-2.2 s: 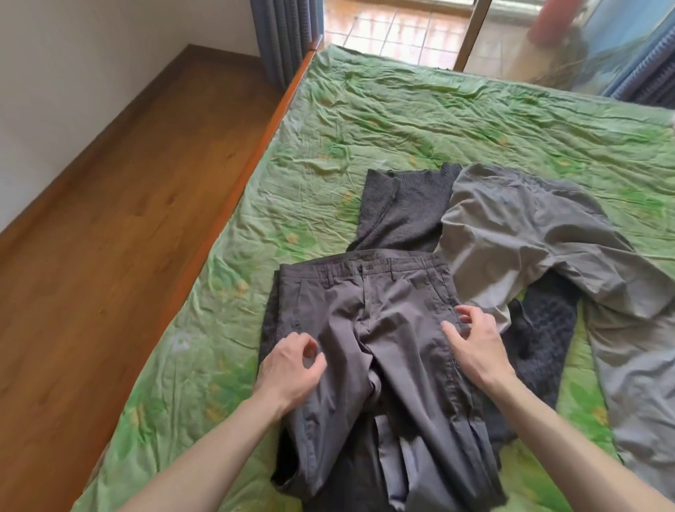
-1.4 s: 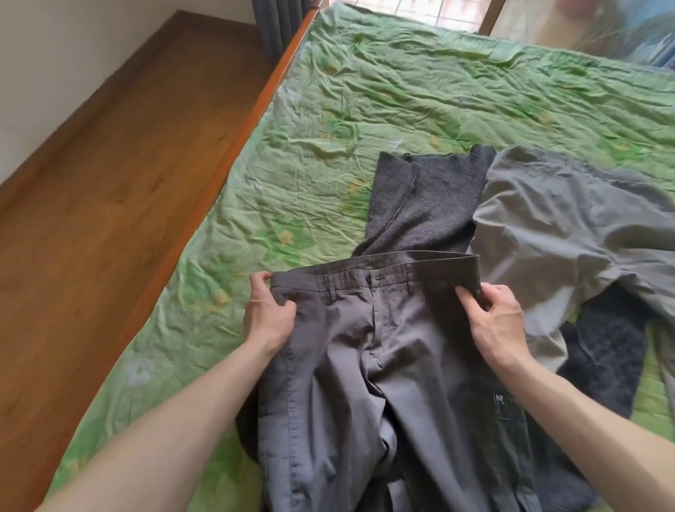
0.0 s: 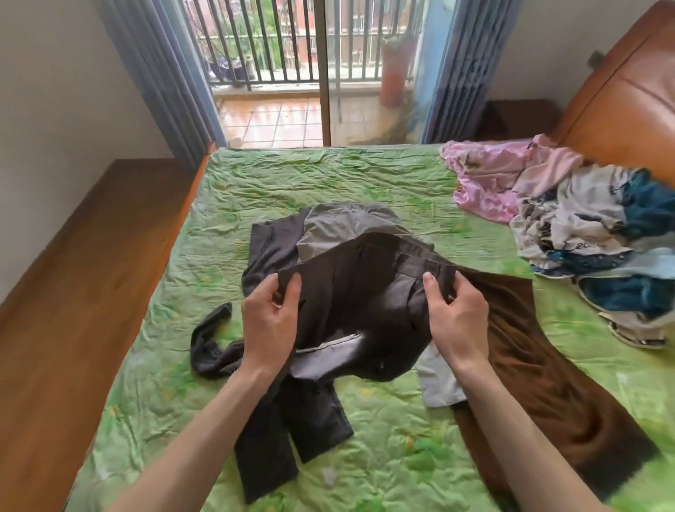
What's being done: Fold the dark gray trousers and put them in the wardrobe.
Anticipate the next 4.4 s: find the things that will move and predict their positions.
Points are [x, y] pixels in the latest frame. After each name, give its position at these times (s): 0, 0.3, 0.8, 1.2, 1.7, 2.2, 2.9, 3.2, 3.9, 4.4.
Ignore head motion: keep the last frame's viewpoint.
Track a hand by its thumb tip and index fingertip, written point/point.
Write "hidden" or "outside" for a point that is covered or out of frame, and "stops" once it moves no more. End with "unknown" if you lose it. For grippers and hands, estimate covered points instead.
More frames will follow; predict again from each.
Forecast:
dark gray trousers: [359, 311] [465, 305] outside outside [649, 173] [631, 159] outside [507, 130] outside outside
left hand: [298, 277]/[286, 308] [376, 233]/[368, 271] outside/[481, 50] outside outside outside outside/[582, 5] outside outside outside
right hand: [430, 272]/[425, 277] [542, 222]/[536, 235] outside outside [639, 60]/[621, 24] outside outside outside outside outside

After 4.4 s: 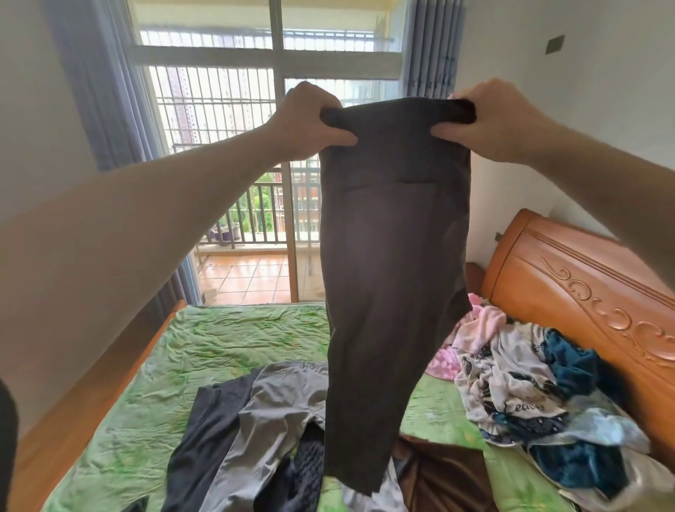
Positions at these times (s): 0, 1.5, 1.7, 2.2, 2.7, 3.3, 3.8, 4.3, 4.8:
dark gray trousers: [392, 274] [360, 310] [360, 380] [356, 477] outside outside outside outside outside
left hand: [350, 142]/[323, 141] [318, 295]/[327, 291] [322, 405]/[330, 398] outside outside outside outside outside outside
right hand: [436, 130]/[452, 138] [391, 289]/[393, 291] [398, 408]/[389, 405] outside outside outside outside outside outside

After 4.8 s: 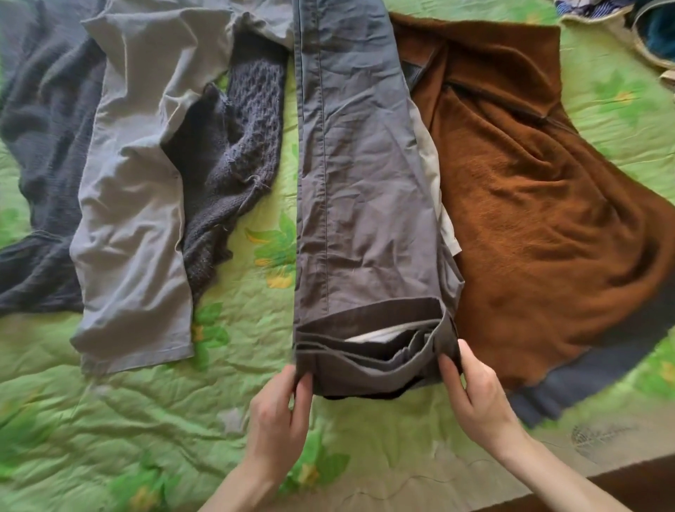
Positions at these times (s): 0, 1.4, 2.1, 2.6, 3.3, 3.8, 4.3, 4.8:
dark gray trousers: [369, 232] [368, 228] [366, 223] [364, 224] [367, 261] [360, 251] [363, 248] [359, 241]
left hand: [301, 370]/[308, 377] [360, 358]/[352, 310] [344, 372]/[355, 312] [308, 359]/[330, 327] [324, 382]/[315, 375] [308, 323]/[314, 315] [314, 301]/[304, 314] [355, 362]/[350, 305]
right hand: [443, 352]/[438, 360] [388, 335]/[406, 294] [385, 337]/[403, 294] [423, 375]/[412, 313] [458, 382]/[458, 371] [436, 304]/[432, 311] [437, 295]/[437, 304] [382, 347]/[397, 295]

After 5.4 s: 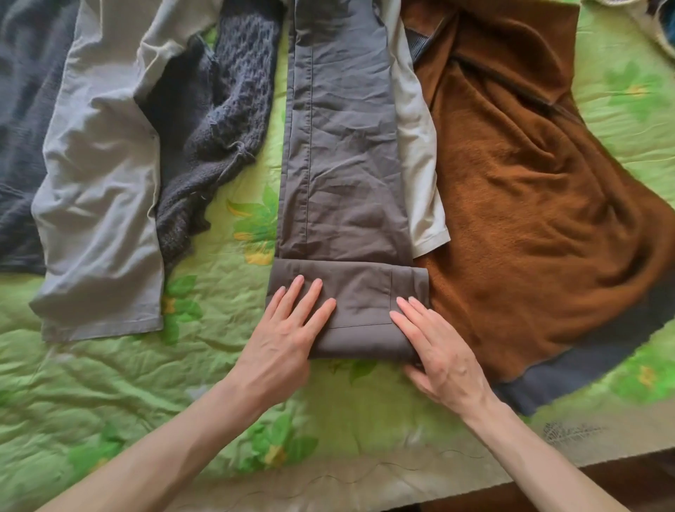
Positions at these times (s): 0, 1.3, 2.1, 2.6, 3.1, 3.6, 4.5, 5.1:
dark gray trousers: [346, 227] [340, 274] [334, 276] [333, 276] [334, 273] [333, 272] [338, 280] [330, 284]
left hand: [290, 354]/[327, 299] [282, 303]/[271, 316] [277, 304]/[265, 314] [278, 304]/[265, 312] [281, 315]/[258, 288] [328, 379]/[315, 304] [284, 375]/[295, 324] [265, 293]/[271, 295]
right hand: [408, 366]/[397, 309] [412, 301]/[424, 295] [391, 300]/[402, 285] [384, 302]/[400, 290] [401, 290]/[411, 272] [359, 329]/[380, 284] [405, 369]/[400, 329] [381, 302]/[401, 283]

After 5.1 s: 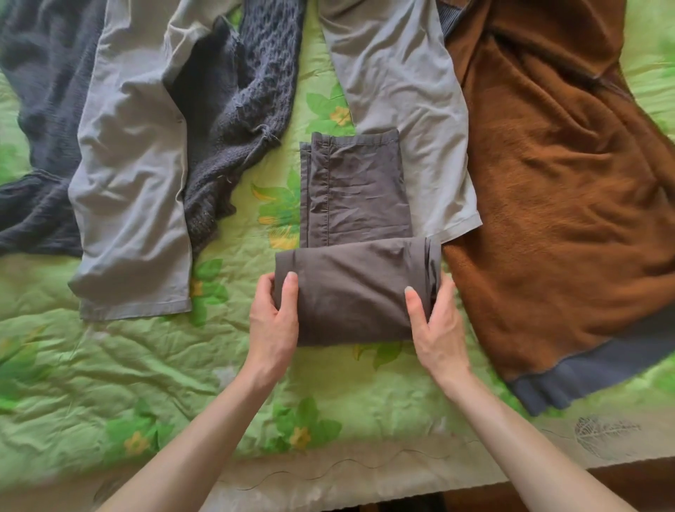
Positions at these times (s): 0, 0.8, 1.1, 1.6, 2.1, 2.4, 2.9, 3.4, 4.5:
dark gray trousers: [355, 269] [360, 263] [362, 266] [366, 303] [365, 285] [362, 289] [365, 291] hidden hidden
left hand: [290, 276]/[296, 279] [307, 337]/[321, 275] [309, 331]/[316, 286] [309, 293]/[303, 283] [319, 269]/[303, 265] [329, 271]/[315, 262] [335, 271]/[328, 263] unknown
right hand: [408, 287]/[429, 270] [405, 339]/[403, 270] [419, 333]/[419, 282] [435, 300]/[435, 294] [420, 268]/[464, 249] [412, 273]/[437, 256] [422, 248]/[420, 234] unknown

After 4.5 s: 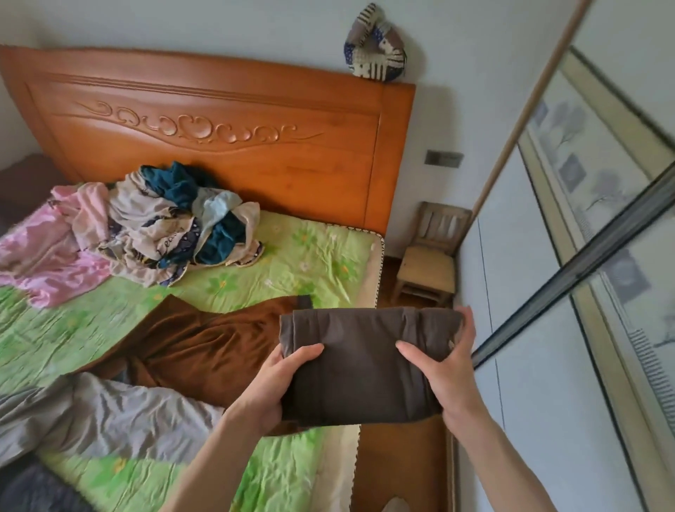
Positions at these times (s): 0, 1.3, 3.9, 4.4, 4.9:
dark gray trousers: [367, 364] [556, 303] outside outside outside
white sliding wardrobe door: [601, 391] [601, 391] outside outside hidden
left hand: [326, 348]/[321, 337] [550, 260]/[530, 267] outside outside outside
right hand: [393, 345]/[458, 301] [619, 310]/[646, 329] outside unknown

